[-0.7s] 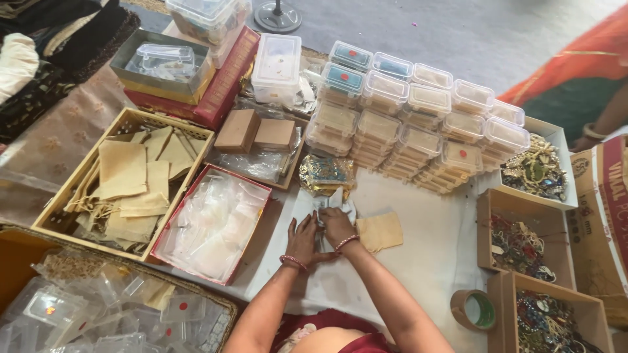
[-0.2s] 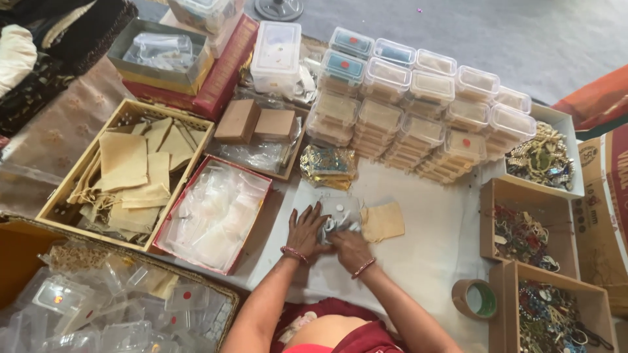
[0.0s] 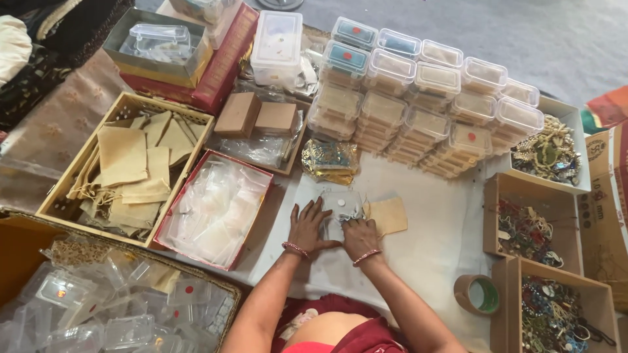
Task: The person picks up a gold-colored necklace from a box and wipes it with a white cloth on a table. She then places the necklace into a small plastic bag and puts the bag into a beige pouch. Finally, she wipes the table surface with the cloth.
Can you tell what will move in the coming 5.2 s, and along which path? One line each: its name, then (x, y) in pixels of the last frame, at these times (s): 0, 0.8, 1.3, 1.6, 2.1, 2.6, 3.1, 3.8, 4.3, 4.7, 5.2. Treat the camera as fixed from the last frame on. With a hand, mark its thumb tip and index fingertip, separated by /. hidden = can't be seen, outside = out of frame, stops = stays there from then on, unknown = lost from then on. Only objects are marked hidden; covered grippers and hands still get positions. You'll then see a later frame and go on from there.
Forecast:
white cloth: (352, 217) (366, 217) (334, 241) (336, 216) (354, 219) (335, 241) (375, 220) (347, 213) (348, 214) (349, 212) (345, 206)
left hand: (339, 246)/(329, 210) (339, 247)/(325, 210) (336, 246)/(325, 210) (335, 249)/(326, 210) (338, 248)/(329, 207) (331, 236)/(330, 208) (343, 246)/(339, 232) (311, 206)/(323, 217) (313, 210)/(322, 218) (315, 211)/(334, 216) (305, 206)/(317, 209)
right hand: (345, 235)/(343, 227) (341, 234)/(346, 222) (328, 232)/(337, 235) (332, 224)/(331, 222) (344, 230)/(345, 225) (333, 228)/(338, 225) (378, 223)/(376, 220) (322, 246)/(325, 219) (314, 235)/(327, 207) (337, 212)/(351, 189) (325, 224)/(328, 197)

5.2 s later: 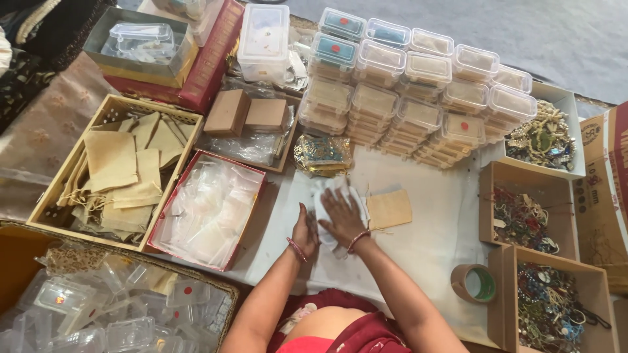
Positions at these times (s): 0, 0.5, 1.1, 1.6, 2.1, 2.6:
white cloth: (339, 203) (346, 218) (357, 228) (374, 224) (354, 234) (352, 206)
clear plastic box with red sticker: hidden hidden (331, 217) (338, 227) (335, 222) (337, 233)
left hand: (298, 205)/(312, 206) (305, 207)/(321, 213) (305, 207)/(325, 210) stops
right hand: (319, 223)/(321, 195) (314, 260)/(316, 225) (337, 252)/(332, 238) (358, 243)/(351, 231) (342, 258)/(328, 250) (356, 223)/(346, 209)

